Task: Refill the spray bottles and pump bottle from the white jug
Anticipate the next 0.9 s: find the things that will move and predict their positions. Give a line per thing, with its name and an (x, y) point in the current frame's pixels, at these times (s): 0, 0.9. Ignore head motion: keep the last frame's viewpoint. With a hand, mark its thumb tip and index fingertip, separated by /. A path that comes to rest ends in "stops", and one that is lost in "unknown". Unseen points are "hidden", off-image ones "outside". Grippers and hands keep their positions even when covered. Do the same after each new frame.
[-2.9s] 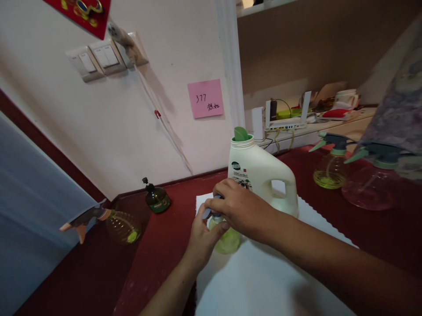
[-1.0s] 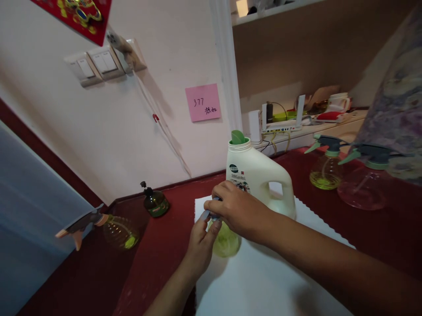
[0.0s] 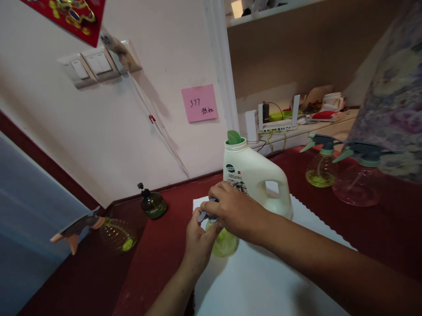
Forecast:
grey spray head with pale nozzle: (208, 215) (210, 204)
left hand: (223, 218)/(215, 208) (206, 214)/(215, 209)
right hand: (213, 216)/(202, 210) (234, 230)/(228, 218)

